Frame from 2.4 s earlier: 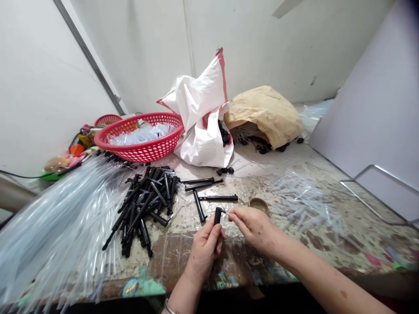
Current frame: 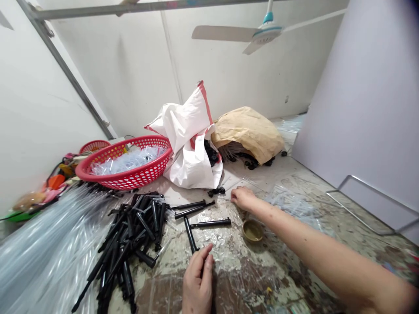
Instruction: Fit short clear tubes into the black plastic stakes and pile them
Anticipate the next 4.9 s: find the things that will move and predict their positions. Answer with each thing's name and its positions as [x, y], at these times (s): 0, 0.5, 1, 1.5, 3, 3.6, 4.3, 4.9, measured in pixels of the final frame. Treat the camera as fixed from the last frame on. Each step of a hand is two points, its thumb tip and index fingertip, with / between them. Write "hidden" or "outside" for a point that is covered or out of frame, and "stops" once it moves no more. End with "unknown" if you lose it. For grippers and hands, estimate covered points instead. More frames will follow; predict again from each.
black plastic stake: [211, 223] [206, 225] [230, 265] [205, 270] [202, 280] [201, 281] [197, 276] hidden
short clear tube: hidden hidden hidden [261, 221] [221, 243] [218, 248] [213, 248] hidden
left hand: [211, 259]/[213, 248] [210, 258]/[214, 248] [218, 277]/[218, 257] [204, 260]/[196, 240] [205, 260]/[210, 247] [206, 262]/[211, 249] [203, 264]/[209, 252] [114, 211]/[105, 204]
right hand: [230, 200]/[232, 199] [224, 222]/[224, 217] [225, 272]/[222, 264] [262, 222]/[261, 224] [227, 242]/[224, 244] [220, 249]/[221, 259] [215, 248]/[212, 254] [244, 270]/[235, 271]

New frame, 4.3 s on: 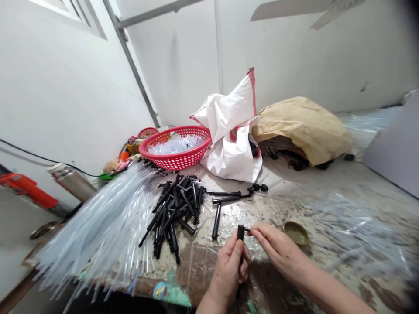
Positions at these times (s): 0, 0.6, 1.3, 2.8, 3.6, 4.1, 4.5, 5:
black plastic stake: [231, 199] [231, 199] [229, 196] [240, 249] [234, 252] [233, 253] [235, 253] [222, 246]
short clear tube: hidden hidden hidden [296, 223] [256, 222] [249, 222] [251, 227] [239, 217]
left hand: [242, 242]/[246, 235] [169, 180]/[162, 174] [232, 226]/[232, 222] [247, 234]/[247, 228] [238, 231]/[241, 225] [235, 231]/[242, 231] [239, 233]/[245, 232] [223, 226]/[228, 224]
right hand: [255, 232]/[250, 236] [287, 260]/[275, 258] [234, 199]/[230, 199] [303, 223]/[299, 227] [261, 225]/[258, 228] [252, 223]/[251, 230] [250, 226]/[253, 238] [254, 229]/[248, 220]

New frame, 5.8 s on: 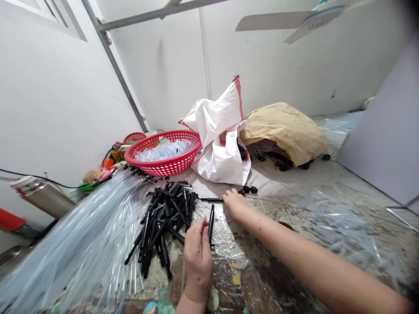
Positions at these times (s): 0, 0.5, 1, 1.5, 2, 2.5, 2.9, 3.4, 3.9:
black plastic stake: [215, 200] [265, 251] [237, 252] [238, 253] [238, 251] [241, 260] [237, 258] stops
short clear tube: hidden hidden [277, 196] [279, 189] [288, 218] [281, 227] [254, 231] [253, 233] [253, 236]
left hand: [205, 232]/[205, 218] [255, 255]/[260, 231] [243, 243]/[239, 231] [244, 242]/[237, 229] [245, 243]/[238, 229] [246, 245]/[242, 231] [240, 242]/[244, 236] [241, 246]/[243, 234] [242, 246]/[245, 241]
right hand: [230, 203]/[224, 202] [260, 245]/[264, 257] [286, 200]/[279, 199] [283, 192]/[281, 196] [292, 216]/[288, 220] [286, 228]/[284, 233] [261, 233]/[259, 238] [256, 235]/[255, 242] [254, 235]/[252, 244]

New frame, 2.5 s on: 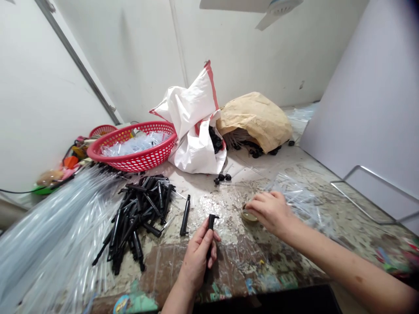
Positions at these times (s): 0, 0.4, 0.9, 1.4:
short clear tube: [245, 209] [220, 216] [219, 218] [219, 221]
left hand: [212, 230]/[212, 217] [207, 228]/[213, 222] [208, 232]/[212, 221] [208, 232]/[213, 227]
right hand: [249, 210]/[247, 214] [225, 217]/[224, 222] [222, 220]/[221, 226] [220, 220]/[219, 229]

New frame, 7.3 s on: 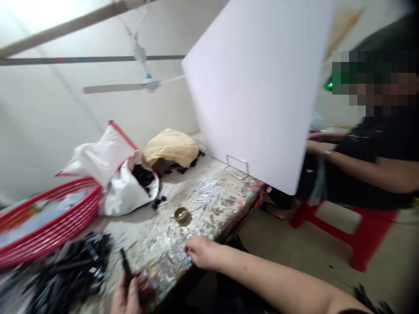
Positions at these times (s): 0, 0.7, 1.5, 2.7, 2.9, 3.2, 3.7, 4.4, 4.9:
black plastic stake: [127, 270] [156, 258] [197, 220] [159, 255] [160, 256] [161, 255] [161, 255] [154, 259] [152, 260]
short clear tube: hidden hidden hidden [196, 202] [186, 207] [182, 215] [182, 212] [163, 227] [159, 232]
left hand: [138, 274]/[138, 270] [160, 259]/[164, 252] [153, 260]/[155, 251] [159, 242]/[158, 238] [160, 243]/[161, 238] [159, 245]/[160, 239] [158, 246]/[160, 237] [151, 246]/[160, 243] [149, 247]/[159, 243]
right hand: [189, 255]/[188, 258] [166, 267]/[174, 272] [197, 216]/[200, 220] [197, 203]/[197, 204] [188, 205]/[188, 207] [186, 212]/[188, 214] [183, 209]/[184, 213] [167, 225]/[166, 228] [162, 230]/[162, 233]

